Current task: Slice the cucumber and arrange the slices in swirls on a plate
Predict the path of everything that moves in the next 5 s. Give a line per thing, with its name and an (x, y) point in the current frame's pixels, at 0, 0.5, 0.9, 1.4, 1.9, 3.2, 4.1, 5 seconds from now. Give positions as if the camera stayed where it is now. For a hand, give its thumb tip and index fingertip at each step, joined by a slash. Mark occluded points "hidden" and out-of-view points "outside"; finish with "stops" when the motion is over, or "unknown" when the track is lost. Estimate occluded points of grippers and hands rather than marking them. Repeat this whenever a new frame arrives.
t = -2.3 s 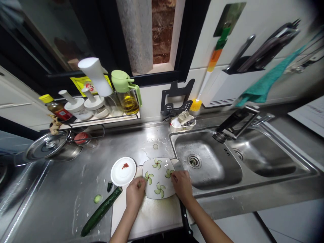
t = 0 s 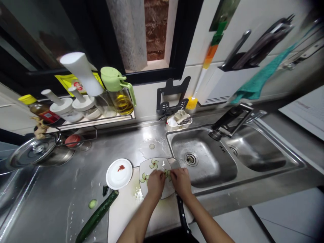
left hand: (163, 174)/(164, 176) (163, 174)/(164, 176) (165, 175)/(167, 176) (166, 175)/(168, 176) (166, 174)/(168, 175) (165, 175)/(168, 176) (116, 177)/(116, 175) (128, 182)/(130, 180)
right hand: (172, 172)/(170, 173) (173, 173)/(172, 175) (173, 174)/(171, 174) (171, 174)/(169, 175) (171, 174)/(169, 174) (171, 173)/(169, 174) (165, 193)/(163, 195) (166, 194)/(163, 197)

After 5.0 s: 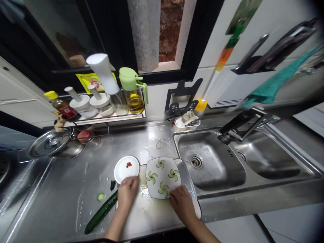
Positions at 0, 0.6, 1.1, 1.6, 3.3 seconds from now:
small red garnish piece: (137, 178) (164, 190) (164, 189) (164, 190) (163, 198)
left hand: (136, 179)/(137, 178) (163, 190)/(166, 191) (162, 190)/(165, 190) (155, 189)/(155, 183) (149, 196)/(145, 188)
right hand: (173, 194)/(170, 196) (171, 192)/(168, 193) (169, 192)/(165, 190) (178, 189)/(174, 186) (180, 189)/(181, 186)

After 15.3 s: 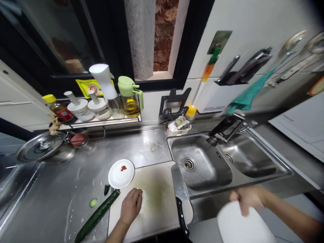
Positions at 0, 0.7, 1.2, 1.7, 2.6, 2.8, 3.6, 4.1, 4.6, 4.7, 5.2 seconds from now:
white square plate: (244, 226) (154, 150) stops
long green cucumber: (98, 215) (98, 215) (98, 215) (98, 215) (98, 215) (97, 215) (144, 209) (140, 204) stops
black-handled kitchen knife: (179, 198) (179, 198) (179, 198) (179, 198) (179, 189) (179, 191) (171, 196) (162, 192) (158, 190) (158, 191) (161, 211)
left hand: (139, 195)/(143, 192) (139, 194)/(143, 191) (139, 194)/(142, 191) (139, 193)/(142, 191) (118, 201)/(116, 195) (112, 201)/(111, 193) (157, 198)/(159, 188) (148, 195)/(152, 186) (153, 194)/(156, 188) (153, 195)/(156, 188) (152, 197)/(154, 191)
right hand: (226, 182)/(226, 181) (161, 152)/(163, 146) (160, 152)/(161, 147) (160, 154)/(163, 152) (175, 196)/(178, 193) (176, 199)/(177, 194) (178, 207)/(173, 199) (174, 210)/(167, 201) (173, 205)/(164, 198) (174, 209)/(164, 198) (180, 237)/(167, 215)

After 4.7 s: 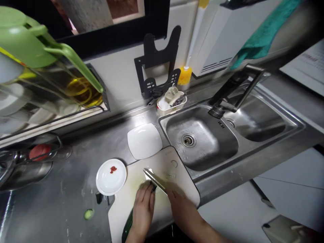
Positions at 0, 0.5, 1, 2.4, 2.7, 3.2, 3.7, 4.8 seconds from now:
black-handled kitchen knife: (158, 184) (166, 201) (167, 201) (164, 194) (162, 191) (159, 189) (167, 199) (166, 196)
right hand: (179, 203)/(165, 192) (189, 229)/(172, 208) (189, 229)/(174, 209) (185, 218)/(173, 211) (182, 212)/(170, 207) (175, 206)/(165, 199) (191, 223)/(174, 208) (188, 220)/(174, 213)

